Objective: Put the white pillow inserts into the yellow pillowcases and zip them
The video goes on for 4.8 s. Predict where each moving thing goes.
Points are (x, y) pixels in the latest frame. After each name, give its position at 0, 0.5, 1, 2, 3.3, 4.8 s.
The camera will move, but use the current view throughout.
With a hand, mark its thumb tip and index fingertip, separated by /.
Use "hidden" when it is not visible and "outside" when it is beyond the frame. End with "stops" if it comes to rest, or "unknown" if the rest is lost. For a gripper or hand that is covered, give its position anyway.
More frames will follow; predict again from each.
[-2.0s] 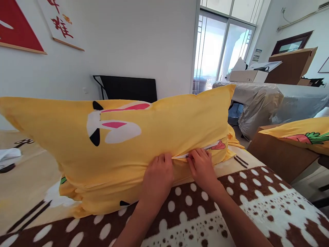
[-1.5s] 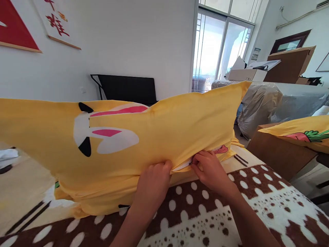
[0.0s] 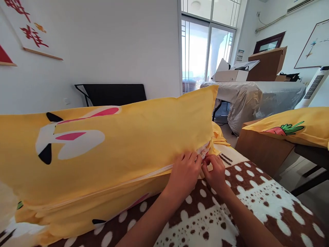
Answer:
pillow in yellow rabbit-and-carrot pillowcase: (113, 156) (127, 153) (129, 152) (130, 151) (131, 152) (109, 246)
left hand: (196, 164)/(197, 163) (199, 160)/(199, 164) (199, 163)/(201, 165) (201, 161)/(202, 166) (199, 162)/(203, 164) outside
right hand: (206, 162)/(205, 165) (205, 161)/(204, 163) (208, 157)/(208, 160) (208, 154)/(209, 160) (209, 157)/(207, 156) (196, 134)/(207, 144)

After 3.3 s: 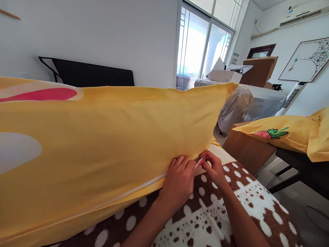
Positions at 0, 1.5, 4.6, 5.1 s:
pillow in yellow rabbit-and-carrot pillowcase: (105, 154) outside hidden outside
right hand: (203, 162)/(201, 161) (194, 137)/(205, 149) unknown

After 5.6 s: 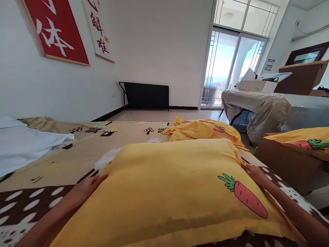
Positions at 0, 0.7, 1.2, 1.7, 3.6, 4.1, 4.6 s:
pillow in yellow rabbit-and-carrot pillowcase: (175, 191) (178, 186) (177, 184) (176, 188) (171, 184) (169, 188) (172, 186)
right hand: (243, 166)/(243, 169) (185, 142)/(183, 144) (213, 141)/(210, 140) (222, 144)/(222, 145) (204, 221)/(197, 182) (278, 207)/(260, 187) (220, 167)/(212, 154)

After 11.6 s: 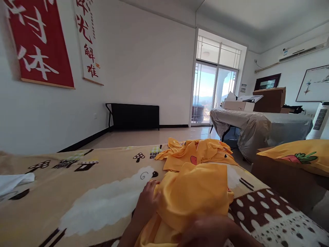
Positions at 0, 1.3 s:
left hand: (158, 193)/(159, 186) (162, 204)/(167, 205)
right hand: outside (205, 217)/(198, 216)

